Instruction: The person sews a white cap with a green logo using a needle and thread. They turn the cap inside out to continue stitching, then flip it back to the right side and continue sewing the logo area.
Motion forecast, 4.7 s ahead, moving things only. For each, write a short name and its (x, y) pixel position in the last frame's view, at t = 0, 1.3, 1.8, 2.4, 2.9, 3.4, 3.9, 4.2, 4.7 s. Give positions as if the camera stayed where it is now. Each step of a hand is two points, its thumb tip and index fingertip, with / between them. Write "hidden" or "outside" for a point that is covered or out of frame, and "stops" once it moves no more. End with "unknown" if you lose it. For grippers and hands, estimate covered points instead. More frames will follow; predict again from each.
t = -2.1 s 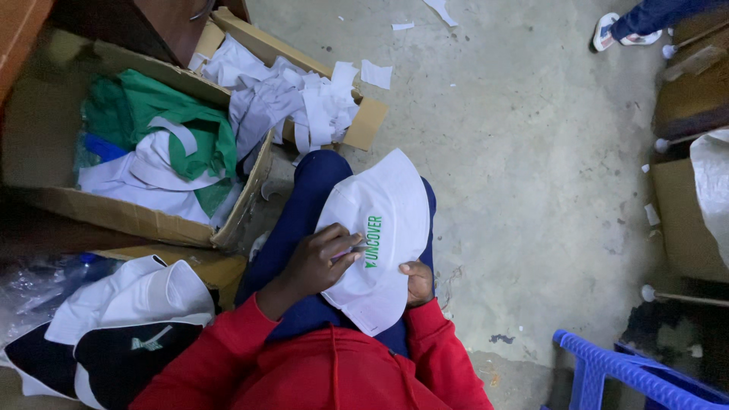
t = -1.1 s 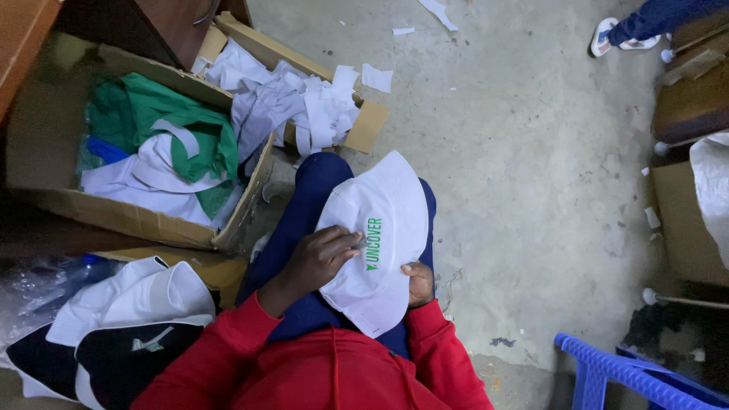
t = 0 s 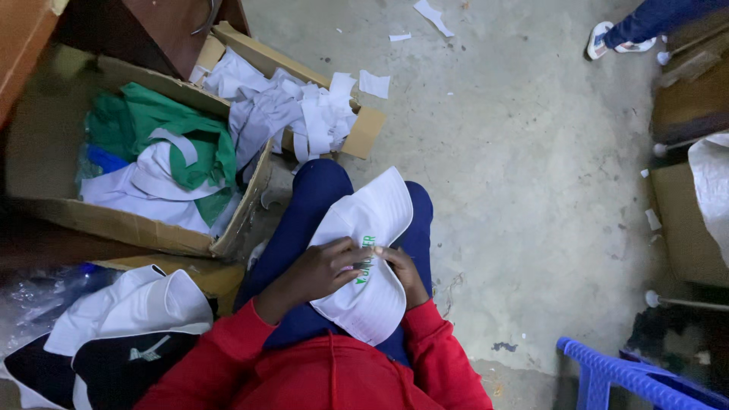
small pink thread snips: (357, 264) (346, 254) (345, 255) (346, 255) (345, 255) (345, 255) (347, 254) stops
left hand: (363, 279)/(372, 264) (357, 264)/(358, 254) (356, 264)/(359, 252) (356, 264)/(359, 253) (356, 262)/(357, 252) (354, 263)/(356, 253) (358, 261)/(357, 252) stops
right hand: (376, 260)/(371, 249) (374, 256)/(377, 237) stops

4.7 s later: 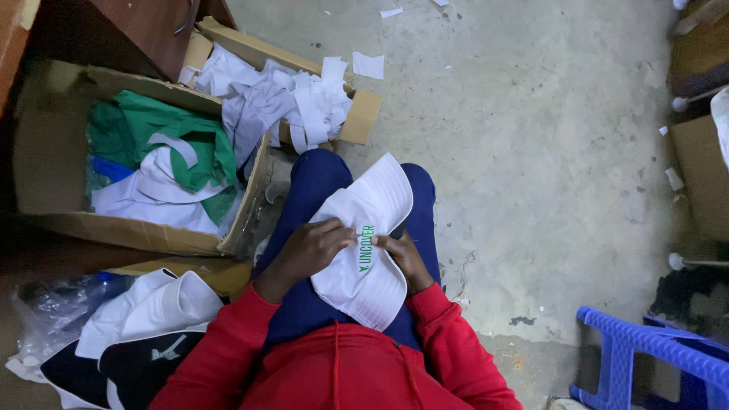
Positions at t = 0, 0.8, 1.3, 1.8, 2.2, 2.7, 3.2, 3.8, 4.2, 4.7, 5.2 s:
left hand: (356, 248)/(354, 245) (355, 254)/(353, 242) (358, 259)/(357, 249) (357, 251)/(358, 237) (357, 252)/(359, 238) (355, 253)/(356, 239) (357, 250)/(357, 236) (354, 245)/(358, 236) (376, 288)/(373, 285) (357, 285)/(368, 288) (361, 260)/(375, 240)
right hand: (372, 246)/(374, 224) (373, 247)/(373, 230) (372, 242)/(375, 225) (369, 248)/(370, 227) (367, 248)/(368, 227) (369, 248)/(369, 226) (370, 246)/(370, 225) (371, 246)/(372, 223) (405, 219)/(389, 223) (389, 239)/(387, 222) (385, 227)/(382, 233)

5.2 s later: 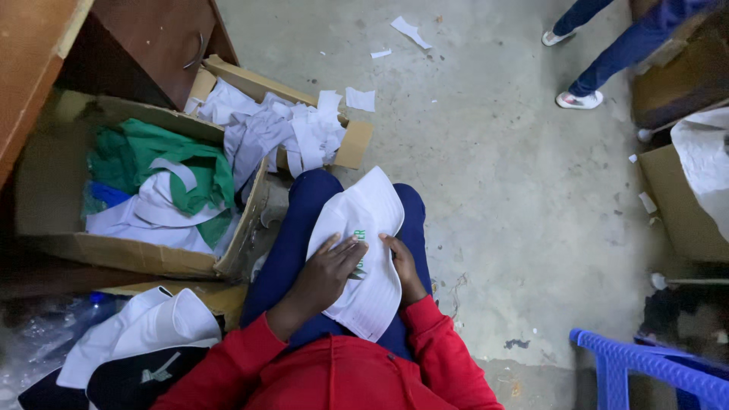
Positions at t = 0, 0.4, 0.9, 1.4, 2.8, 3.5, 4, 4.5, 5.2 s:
white bucket hat with green logo and black lining: (357, 253) (353, 253) (357, 252) (356, 250) (356, 253) (358, 237) (338, 241) (353, 250) (332, 221)
small pink thread snips: hidden hidden hidden (349, 272) (351, 264) hidden hidden (335, 272) (318, 258)
white embroidery backing paper: hidden hidden hidden hidden hidden hidden (348, 260) (365, 259) (344, 228)
left hand: (357, 272)/(370, 253) (356, 275)/(359, 269) (349, 277)/(361, 256) (350, 276)/(355, 272) (346, 274)/(357, 269) (332, 292)/(344, 289) (329, 222)/(337, 214) (343, 269)/(346, 264) (307, 242)/(314, 249)
right hand: (379, 242)/(377, 249) (363, 250)/(363, 245) (364, 251)/(365, 243) (364, 250)/(367, 242) (363, 251)/(365, 246) (329, 267)/(316, 248) (338, 302)/(316, 287) (380, 230)/(374, 217) (414, 220)/(406, 214)

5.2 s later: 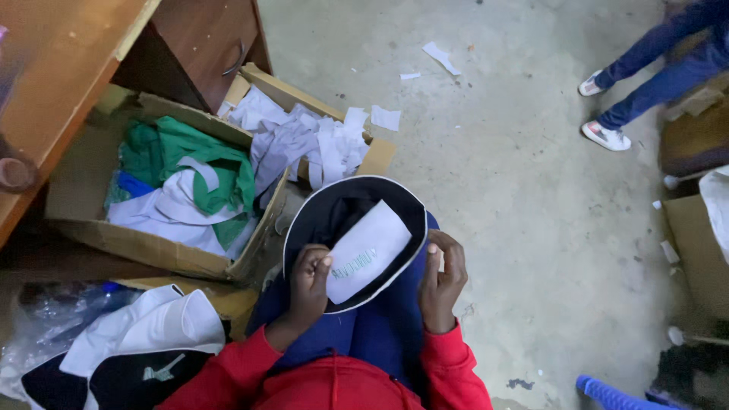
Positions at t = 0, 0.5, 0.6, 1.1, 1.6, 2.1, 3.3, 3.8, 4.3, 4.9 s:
white bucket hat with green logo and black lining: (353, 243) (332, 234) (333, 235) (340, 237) (343, 234) (331, 237) (307, 249) stops
small pink thread snips: (334, 277) (322, 266) (320, 263) (327, 267) (324, 262) hidden hidden hidden hidden hidden
white embroidery backing paper: (364, 251) (354, 234) (354, 235) (362, 239) (358, 237) (347, 240) (326, 249) (322, 260) (332, 254) (322, 251)
left hand: (326, 262)/(332, 269) (341, 260)/(338, 260) (339, 259)/(338, 259) (348, 269)/(345, 266) (337, 261)/(343, 263) (350, 260)/(345, 264) (319, 253)/(318, 241) (326, 279)/(320, 266) (332, 281)/(328, 276) (329, 262)/(335, 261)
right hand: (437, 252)/(429, 244) (377, 249)/(373, 247) (375, 255)/(379, 257) (365, 259)/(373, 257) (360, 255)/(365, 257) (352, 259)/(359, 260) (337, 256)/(329, 258) (331, 279)/(329, 288) (324, 274)/(326, 286) (368, 263)/(361, 263)

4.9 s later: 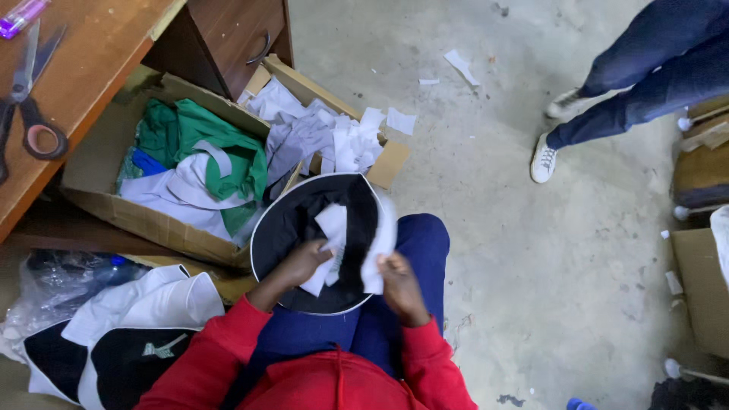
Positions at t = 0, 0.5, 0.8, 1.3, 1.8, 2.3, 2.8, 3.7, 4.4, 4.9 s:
white bucket hat with green logo and black lining: (316, 243) (338, 247) (336, 245) (343, 239) (350, 227) (338, 257) (329, 265) (323, 283) (358, 241) (356, 240)
small pink thread snips: hidden hidden hidden hidden hidden (346, 240) (348, 250) (353, 271) (318, 270) (322, 268)
white embroidery backing paper: (330, 245) (351, 248) (345, 257) (352, 159) (347, 156) stops
left hand: (338, 257)/(344, 256) (359, 274)/(353, 274) (356, 278)/(351, 265) (370, 145)/(370, 140) (356, 127)/(352, 137) (347, 252)/(348, 245) (340, 250)/(341, 239) (349, 292)/(343, 276) (347, 282)/(334, 293) (324, 253)/(312, 244)
right hand: (378, 262)/(371, 261) (347, 277)/(338, 266) (342, 283)/(340, 270) (342, 288)/(337, 283) (374, 270)/(374, 276) (379, 293)/(368, 287) (340, 262)/(339, 258) (343, 282)/(349, 280) (376, 250)/(380, 253) (361, 266)/(373, 259)

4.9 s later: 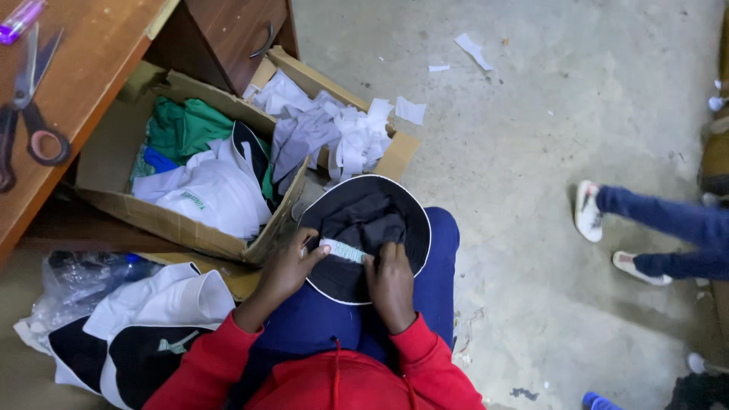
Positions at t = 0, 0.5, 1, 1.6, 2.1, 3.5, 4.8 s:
white bucket hat with green logo and black lining: (363, 239) (368, 241) (372, 255) (374, 258) (379, 250) (181, 242) (142, 280)
small pink thread snips: (328, 269) (331, 266) (334, 264) (339, 272) (343, 280) (169, 255) (339, 167)
left hand: (331, 253)/(319, 243) (336, 258)/(332, 260) (344, 271)/(332, 275) (346, 276)/(338, 282) (350, 296)/(338, 294) (160, 275)/(158, 275) (343, 140)/(350, 143)
right hand: (369, 265)/(381, 257) (338, 267)/(335, 256) (339, 271)/(345, 272) (344, 277)/(353, 281) (361, 247)/(356, 243) (322, 279)/(311, 275) (345, 240)/(343, 244)

